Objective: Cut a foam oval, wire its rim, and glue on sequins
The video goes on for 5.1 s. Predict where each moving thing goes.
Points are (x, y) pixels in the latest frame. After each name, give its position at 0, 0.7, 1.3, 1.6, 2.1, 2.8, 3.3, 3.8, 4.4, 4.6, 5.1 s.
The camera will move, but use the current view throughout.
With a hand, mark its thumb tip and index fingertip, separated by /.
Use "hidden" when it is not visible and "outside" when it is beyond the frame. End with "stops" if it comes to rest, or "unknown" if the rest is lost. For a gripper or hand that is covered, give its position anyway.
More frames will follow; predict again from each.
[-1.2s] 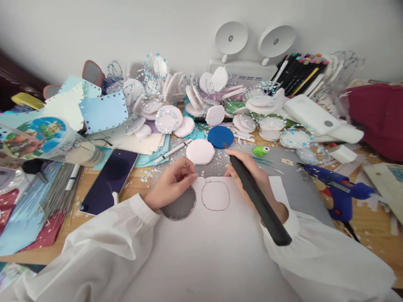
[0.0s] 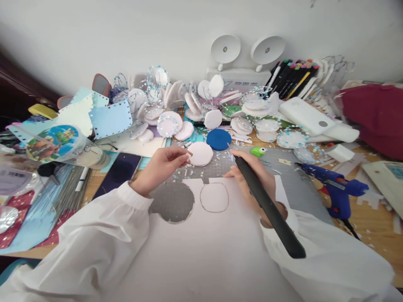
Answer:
black utility knife: (266, 202) (284, 197) (251, 178) (251, 192) (250, 194) (250, 196) (251, 199) (249, 204) (256, 207) (263, 208) (298, 185)
left hand: (192, 157)/(193, 158) (199, 186)/(194, 188) (194, 178)/(191, 182) (191, 178)/(187, 186) (191, 177)/(188, 186) (190, 177)/(189, 185) (189, 178)/(189, 185) (188, 180)/(189, 185) (188, 182)/(188, 187) (186, 182)/(188, 187) (191, 180)/(194, 175)
right hand: (233, 168)/(231, 152) (243, 164)/(235, 157) (214, 170)/(220, 167) (211, 179)/(217, 182) (210, 183)/(213, 185) (209, 185)/(212, 187) (209, 187)/(213, 190) (208, 192)/(211, 192) (214, 200)/(213, 201) (220, 203)/(217, 204) (255, 171)/(254, 172)

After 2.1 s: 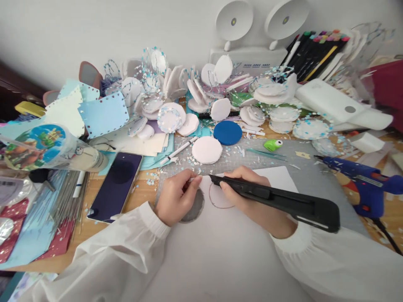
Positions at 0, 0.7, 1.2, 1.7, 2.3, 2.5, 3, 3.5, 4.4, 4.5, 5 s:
black utility knife: (273, 197) (274, 201) (277, 204) (274, 210) (285, 215) (296, 217) (340, 188) (373, 203) (283, 176) (284, 177) (294, 179)
large white foam sheet: (217, 247) (217, 247) (217, 247) (217, 247) (217, 247) (217, 247) (221, 250) (229, 252) stops
left hand: (200, 178)/(197, 187) (199, 178)/(198, 187) (198, 179)/(198, 187) (198, 182)/(198, 187) (197, 185)/(198, 189) (196, 184)/(197, 190) (200, 182)/(203, 175) (237, 199)/(219, 186) (221, 199)/(208, 193) stops
right hand: (223, 185)/(227, 186) (222, 187)/(226, 189) (222, 189)/(227, 193) (222, 195)/(225, 196) (230, 205)/(229, 207) (238, 208)/(235, 210) (278, 170)/(278, 171) (297, 172)/(300, 172) (246, 167)/(243, 154) (246, 168)/(237, 159) (248, 174)/(244, 174)

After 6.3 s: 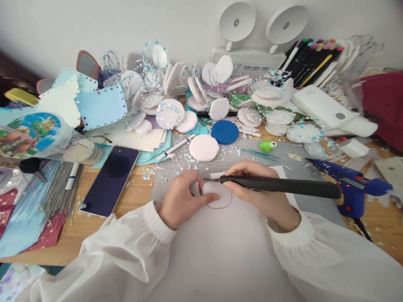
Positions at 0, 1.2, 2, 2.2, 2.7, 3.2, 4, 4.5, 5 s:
black utility knife: (275, 185) (290, 173) (293, 176) (295, 193) (304, 201) (300, 212) (315, 201) (284, 213) (288, 217)
large white foam sheet: (217, 246) (217, 246) (217, 246) (217, 246) (217, 246) (217, 246) (226, 242) (223, 237) (223, 237)
white foam oval: (217, 194) (217, 194) (217, 194) (217, 194) (218, 192) (219, 193) (216, 185) (210, 184) (210, 183)
left hand: (214, 196)/(201, 191) (216, 195)/(201, 190) (214, 193)/(201, 190) (214, 194)/(202, 191) (214, 192)/(202, 190) (213, 191)/(202, 190) (212, 183)/(199, 185) (206, 178)/(199, 181) (207, 178)/(199, 182)
right hand: (225, 182)/(227, 179) (239, 168)/(251, 180) (246, 167)/(244, 176) (248, 174)/(248, 184) (253, 179)/(258, 193) (249, 183)/(253, 197) (254, 176)/(247, 178) (237, 187)/(241, 189) (236, 187)/(240, 191)

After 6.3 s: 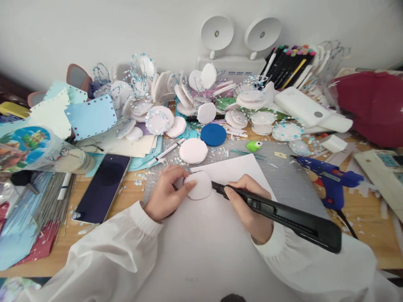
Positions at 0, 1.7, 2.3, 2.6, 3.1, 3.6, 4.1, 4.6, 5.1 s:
black utility knife: (275, 211) hidden (274, 187) (273, 185) (268, 189) (268, 194) (268, 199) (269, 198) (266, 189)
left hand: (195, 180)/(189, 183) (186, 183)/(195, 180) (197, 183)/(193, 179) (196, 181)/(189, 185) stops

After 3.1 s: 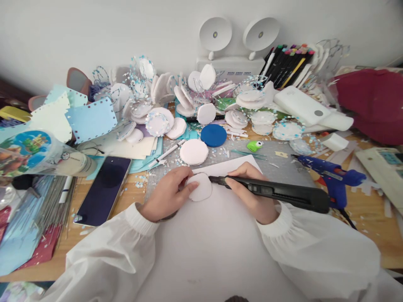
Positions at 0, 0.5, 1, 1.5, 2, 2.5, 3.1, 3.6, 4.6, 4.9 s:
black utility knife: (269, 190) (270, 195) (270, 199) (271, 198) (268, 190) (268, 193) (263, 190) (275, 177) (287, 189) (235, 217)
white foam oval: (199, 186) (199, 187) (199, 187) (199, 187) (199, 187) (199, 187) (190, 178) (186, 183) (173, 246) (188, 222)
left hand: (198, 182)/(191, 187) (196, 181)/(190, 185) (196, 181)/(190, 186) (197, 181)/(189, 187) (196, 181)/(189, 187) (196, 181)/(189, 187) (187, 171)/(183, 178) (187, 176)/(186, 174) (174, 217)/(203, 227) (208, 245)/(201, 228)
right hand: (228, 179)/(231, 180) (226, 183)/(232, 192) (225, 185)/(231, 194) (227, 185)/(235, 197) (227, 184)/(238, 194) (226, 185)/(237, 196) (227, 187)/(236, 194) (243, 168)/(248, 171) (252, 170)/(254, 170) (217, 199)/(207, 194)

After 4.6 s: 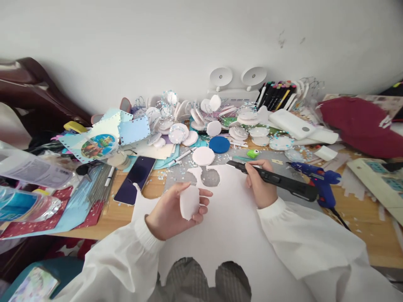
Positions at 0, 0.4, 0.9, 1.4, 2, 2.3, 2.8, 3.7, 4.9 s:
black utility knife: (273, 179) (235, 200) (224, 201) (226, 197) (229, 175) (228, 176) (227, 189) stops
white foam oval: (190, 202) (199, 190) (198, 189) (198, 186) (200, 185) (201, 184) (203, 186) (203, 188) (203, 191)
left hand: (191, 183)/(209, 195) (212, 203)/(208, 196) (209, 200)/(202, 190) (212, 197)/(206, 181) (209, 191)/(205, 176) (208, 190)/(205, 174) (213, 196)/(207, 177) (213, 197)/(207, 181) (209, 203)/(206, 185)
right hand: (247, 165)/(249, 166) (221, 187)/(214, 183) (226, 184)/(214, 184) (226, 185)/(220, 179) (229, 181)/(225, 170) (227, 181)/(222, 169) (216, 196)/(220, 189) (214, 196)/(218, 188) (219, 198)/(221, 188)

